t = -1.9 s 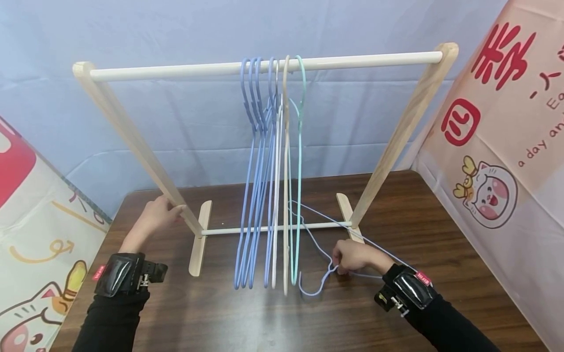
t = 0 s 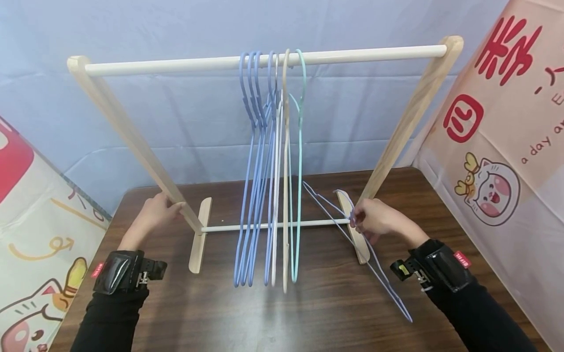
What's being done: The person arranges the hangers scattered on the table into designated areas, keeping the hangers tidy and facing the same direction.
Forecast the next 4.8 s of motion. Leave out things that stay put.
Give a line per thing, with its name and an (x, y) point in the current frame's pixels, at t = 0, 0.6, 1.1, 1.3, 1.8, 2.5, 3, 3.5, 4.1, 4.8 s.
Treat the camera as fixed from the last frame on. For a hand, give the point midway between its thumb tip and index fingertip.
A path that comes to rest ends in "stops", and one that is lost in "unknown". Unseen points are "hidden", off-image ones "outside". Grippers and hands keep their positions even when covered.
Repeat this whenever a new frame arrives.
light blue clothes hanger: (352, 223) (354, 222) (355, 216) (356, 213) (358, 201) (356, 184) (352, 177) (348, 169) (345, 157) (346, 146)
right hand: (363, 227) (364, 223) (363, 219) (364, 216) (365, 208) (361, 190) (357, 181) (352, 174) (351, 164) (351, 154)

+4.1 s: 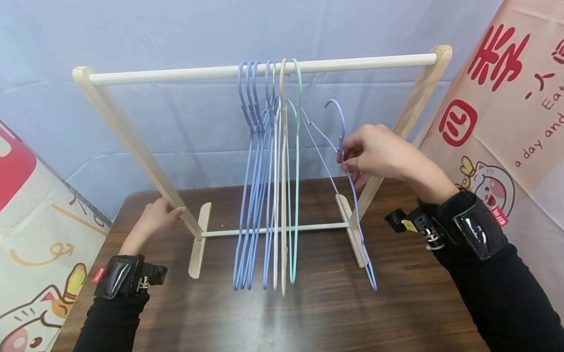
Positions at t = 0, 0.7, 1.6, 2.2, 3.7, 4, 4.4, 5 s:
light blue clothes hanger: (342, 161) (342, 150) (328, 128) (322, 131) (315, 136) stops
right hand: (347, 168) (348, 158) (333, 133) (328, 135) (322, 138) stops

